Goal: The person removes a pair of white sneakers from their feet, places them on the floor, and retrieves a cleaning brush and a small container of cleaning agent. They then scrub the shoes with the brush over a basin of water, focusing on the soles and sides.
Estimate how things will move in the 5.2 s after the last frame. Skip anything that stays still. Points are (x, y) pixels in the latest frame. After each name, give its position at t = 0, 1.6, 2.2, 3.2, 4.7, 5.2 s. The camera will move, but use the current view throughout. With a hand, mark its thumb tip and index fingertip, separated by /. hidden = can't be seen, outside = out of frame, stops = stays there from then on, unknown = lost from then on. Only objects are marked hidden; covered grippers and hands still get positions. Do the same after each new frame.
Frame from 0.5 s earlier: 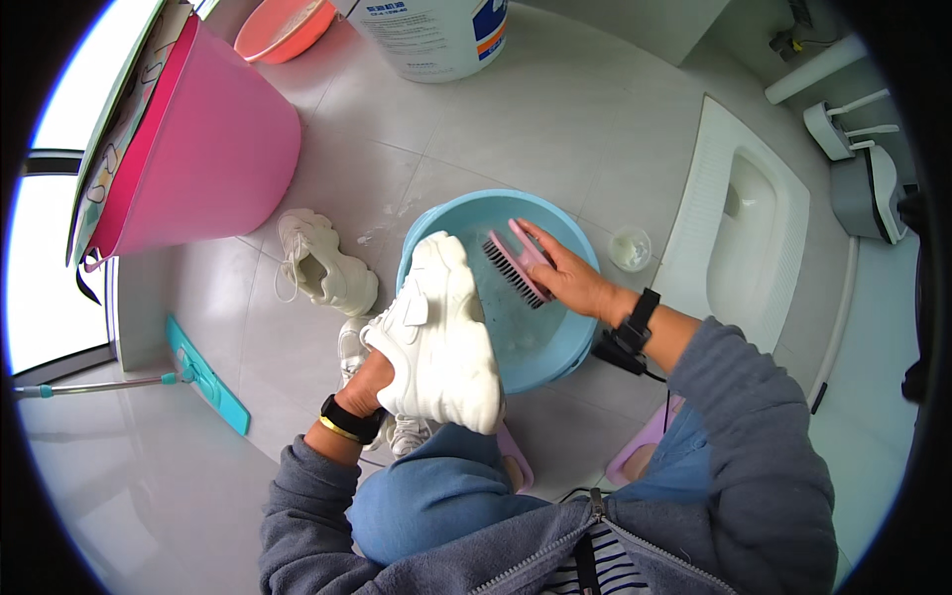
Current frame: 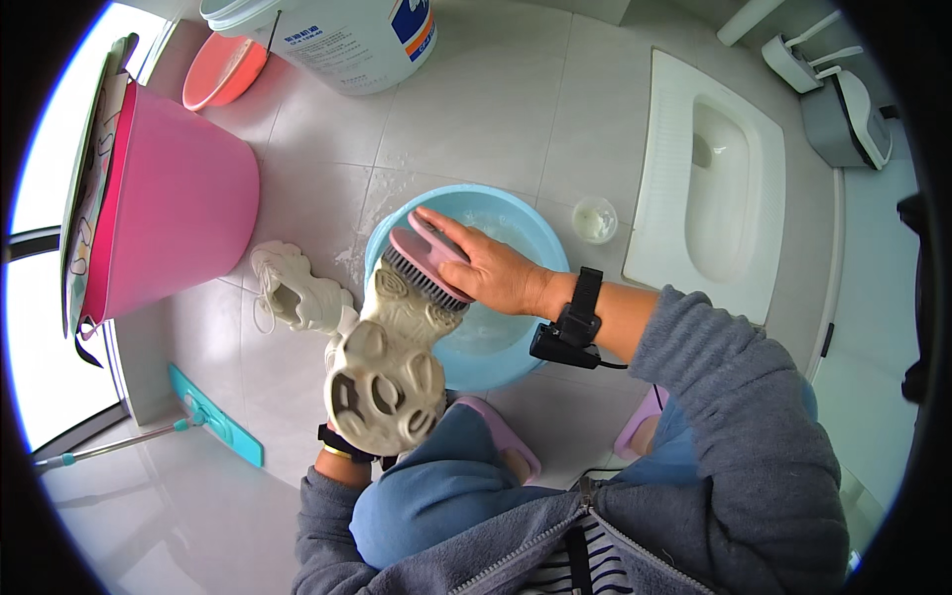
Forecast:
white sneaker: (390, 357) (381, 359) (351, 344) (346, 340) (336, 341) (386, 352)
pink scrub brush: (427, 262) (443, 267) (469, 261) (421, 258) (440, 281) (414, 270)
left hand: (359, 345)/(378, 316) (390, 387)/(376, 359) (331, 371)/(359, 347) (318, 359)/(355, 327) (312, 370)/(346, 338) (342, 369)/(374, 342)
right hand: (451, 267)/(426, 217) (454, 272)/(437, 235) (476, 277)/(461, 237) (451, 283)/(424, 233) (445, 283)/(415, 243) (438, 280)/(413, 240)

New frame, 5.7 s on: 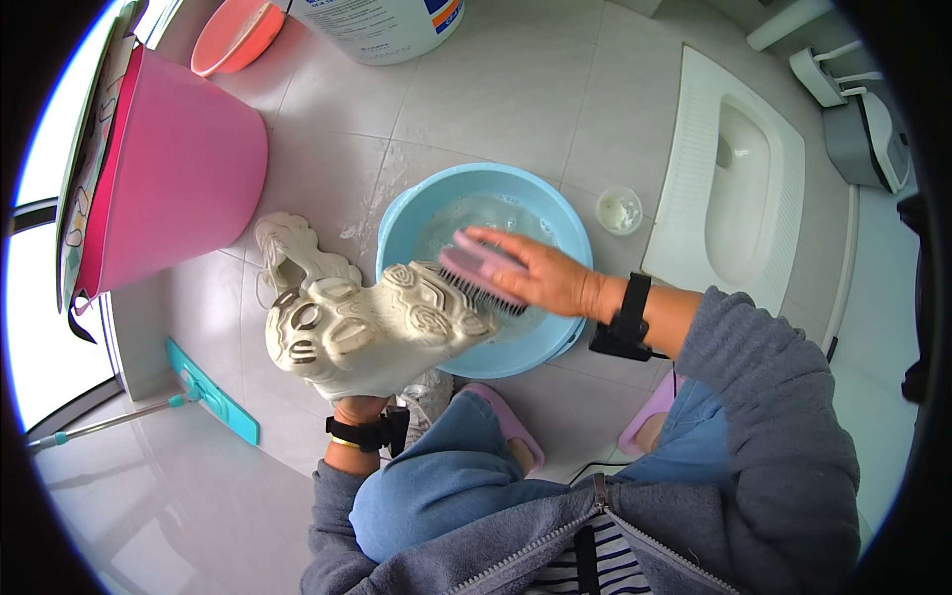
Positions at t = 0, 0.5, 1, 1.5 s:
white sneaker: (378, 329) (363, 324) (355, 326) (379, 329)
pink scrub brush: (483, 271) (506, 233) (452, 278) (453, 253)
right hand: (481, 270)/(461, 226) (505, 255)/(489, 221) (464, 288)/(433, 240) (463, 283)/(429, 230)

